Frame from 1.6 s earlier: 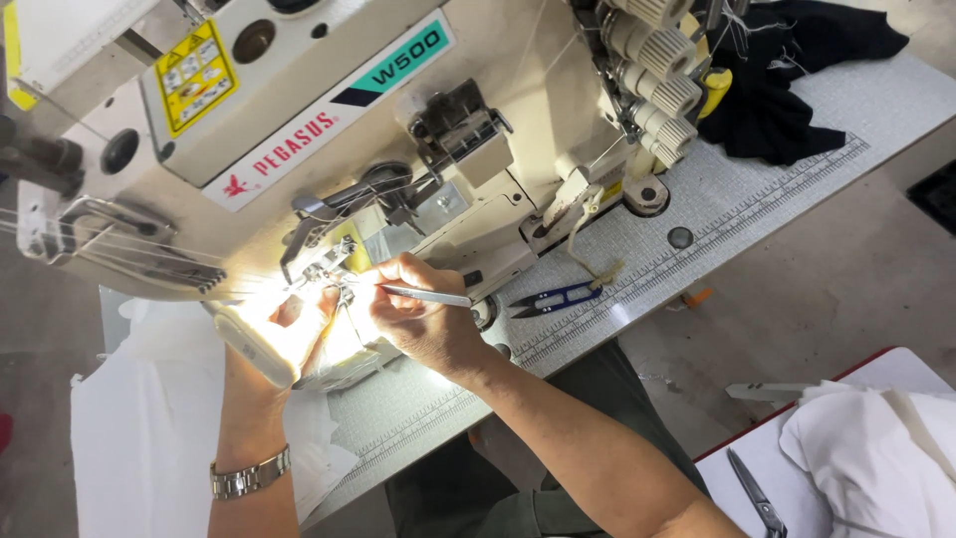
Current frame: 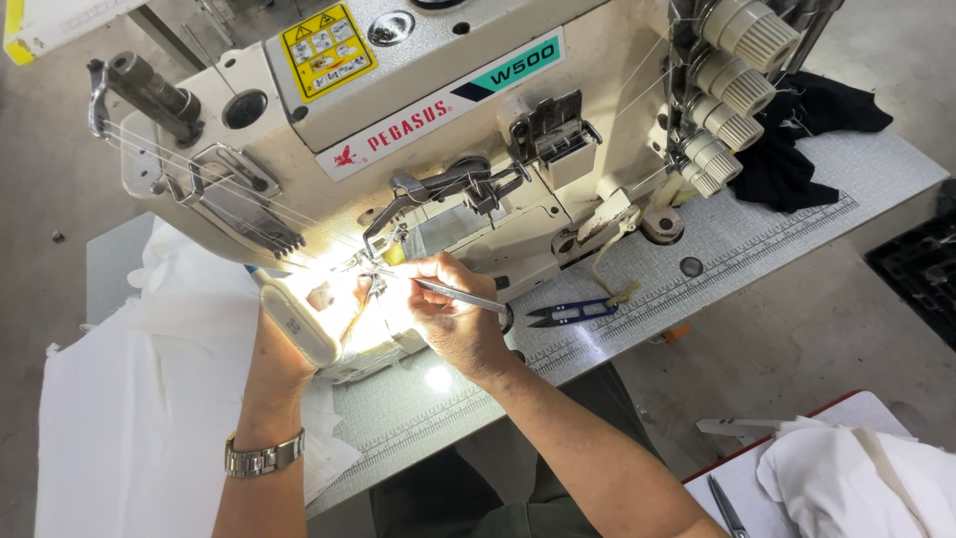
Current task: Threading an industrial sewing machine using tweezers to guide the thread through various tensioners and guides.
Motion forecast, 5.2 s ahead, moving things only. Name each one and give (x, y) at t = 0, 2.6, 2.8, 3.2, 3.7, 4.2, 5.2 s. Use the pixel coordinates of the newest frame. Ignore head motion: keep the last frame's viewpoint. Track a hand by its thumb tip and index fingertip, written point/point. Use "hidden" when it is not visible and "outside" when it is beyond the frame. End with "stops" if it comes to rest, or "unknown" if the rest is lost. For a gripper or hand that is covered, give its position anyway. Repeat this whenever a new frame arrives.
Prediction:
right hand: (403, 287)/(402, 276) (406, 287)/(405, 275) (409, 286)/(406, 274) (408, 293)/(407, 280) (409, 296)/(410, 282) (414, 297)/(416, 286) (417, 300)/(418, 289)

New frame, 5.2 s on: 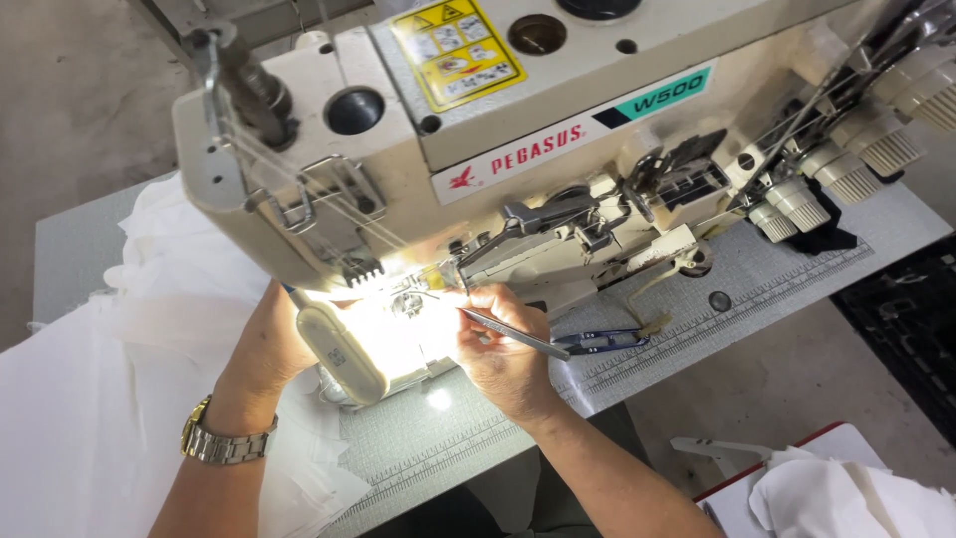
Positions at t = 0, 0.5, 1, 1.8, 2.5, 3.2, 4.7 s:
metal tweezers: (511, 332) (516, 332) (523, 335) (473, 389) (542, 352) (427, 379) (524, 361)
white sewing thread: hidden hidden hidden hidden (422, 305) (403, 333) (437, 360)
left hand: (334, 310)/(314, 281) (330, 329)/(314, 294) (254, 234)/(236, 210) (274, 343)/(257, 347) (270, 339)/(267, 355) (279, 504)/(268, 513) outside
right hand: (457, 316)/(462, 305) (457, 317)/(462, 303) (466, 322)/(468, 299) (440, 344)/(434, 326) (484, 335)/(485, 315) (393, 410)/(377, 394) (464, 386)/(445, 397)

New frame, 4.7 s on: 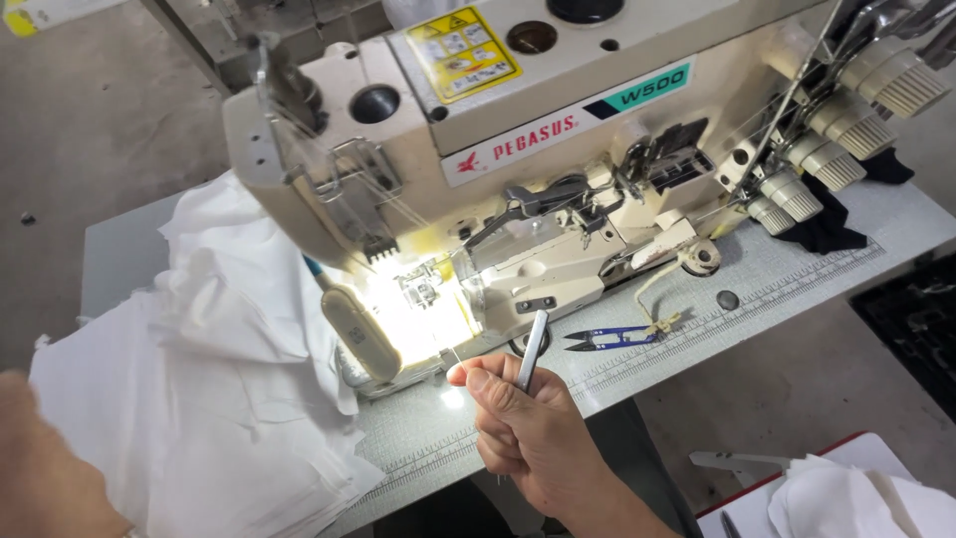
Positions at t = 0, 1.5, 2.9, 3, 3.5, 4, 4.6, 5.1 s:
metal tweezers: (532, 353) (605, 364) (498, 310) (522, 309) (562, 309) (588, 433) (584, 332) (527, 335)
blue thread snips: (611, 338) (622, 327) (503, 318) (527, 315) (552, 321) (591, 438) (551, 352) (492, 346)
white sewing thread: (450, 351) (447, 342) (455, 360) (455, 361) (439, 366) (408, 402) (434, 329) (446, 342)
left hand: (18, 370)/(46, 385) (454, 382)/(459, 386) (543, 439)/(551, 446) (536, 444)/(540, 454) (115, 409)/(133, 395) (489, 480)/(473, 453) (445, 361)/(440, 349) (460, 347)/(465, 345)
right hand: (475, 376)/(457, 387) (646, 335)/(620, 329) (483, 331)/(516, 336) (487, 328)/(509, 337) (498, 347)/(485, 351) (552, 433)/(531, 443) (556, 352)/(515, 323) (497, 357)/(553, 366)

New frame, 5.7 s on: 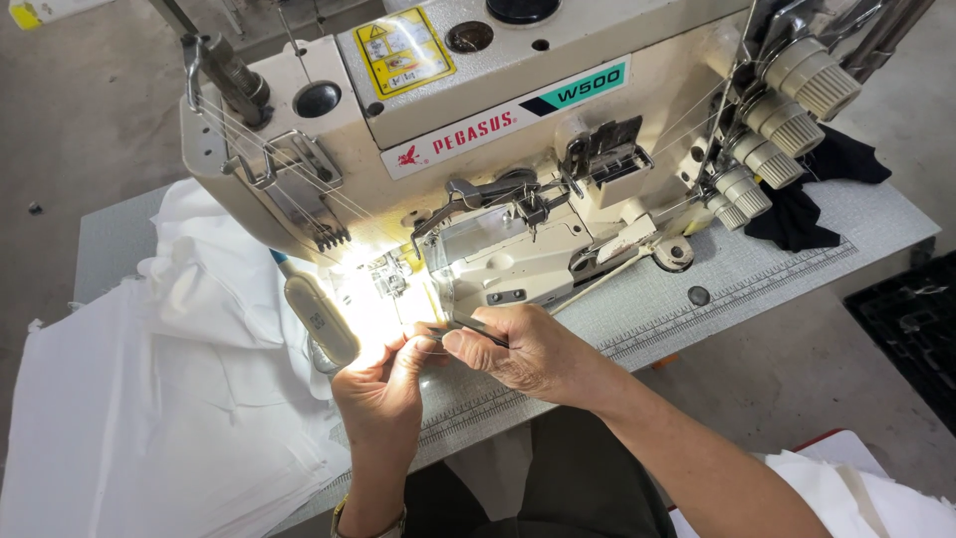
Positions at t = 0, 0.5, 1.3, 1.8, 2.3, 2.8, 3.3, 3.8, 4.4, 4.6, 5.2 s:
metal tweezers: (481, 327) (562, 342) (706, 385) (703, 369) (698, 352) (515, 498) (668, 488) (503, 456) (463, 438) (461, 426) (456, 408)
blue thread snips: (451, 336) (542, 341) (586, 339) stops
white sewing thread: (406, 332) (398, 343) hidden hidden hidden (380, 347) (395, 343) (390, 365) (380, 352) stops
left hand: (427, 339)/(440, 338) (405, 359)/(420, 364) unknown
right hand: (448, 342)/(510, 347) (525, 351)/(552, 364) (690, 350)/(650, 313) unknown

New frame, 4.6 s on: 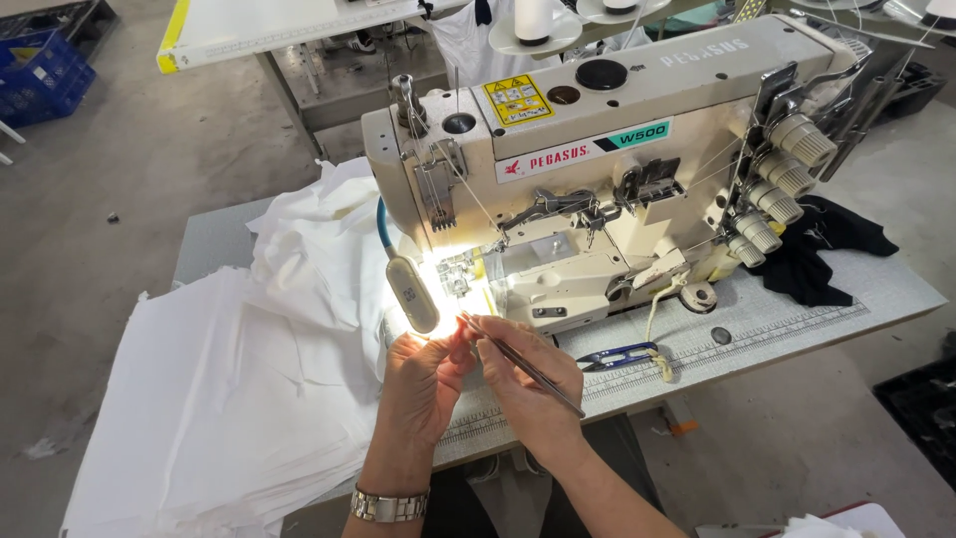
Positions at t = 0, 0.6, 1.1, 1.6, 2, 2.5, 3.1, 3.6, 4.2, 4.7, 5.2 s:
metal tweezers: (527, 369) (521, 362) (524, 362) (524, 360) (530, 360) (519, 343) stops
white sewing thread: (462, 314) (459, 313) (461, 315) (462, 314) (462, 313) (473, 290) (478, 286) stops
left hand: (468, 334)/(464, 320) (460, 328)/(452, 314) (460, 331)/(452, 319) (459, 331)/(451, 320) (455, 334)/(450, 332) (338, 276)/(331, 269) (421, 309)/(406, 273) (428, 307)/(416, 271) (389, 357)/(378, 328) (386, 361)/(375, 332) (393, 361)/(385, 332)
right hand: (480, 351)/(481, 326) (477, 346)/(476, 322) (479, 345)/(479, 324) (480, 342)/(478, 323) (486, 336)/(479, 324) (484, 313)/(484, 298) (486, 304)/(490, 305) (489, 302)/(493, 307) (485, 302)/(490, 306) (488, 299)/(493, 305) (490, 299)/(494, 300)

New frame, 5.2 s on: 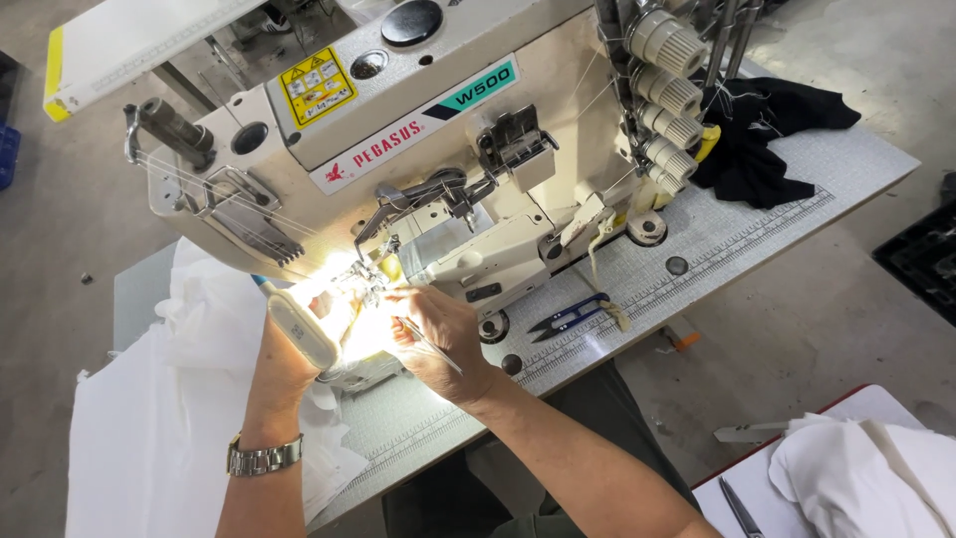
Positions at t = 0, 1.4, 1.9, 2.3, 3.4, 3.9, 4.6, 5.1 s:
left hand: (340, 381)/(320, 357) (331, 405)/(310, 383) (320, 399)/(300, 378) (322, 395)/(303, 376) (343, 395)/(328, 377) (348, 390)/(336, 372) (353, 390)/(343, 373) (359, 385)/(350, 368)

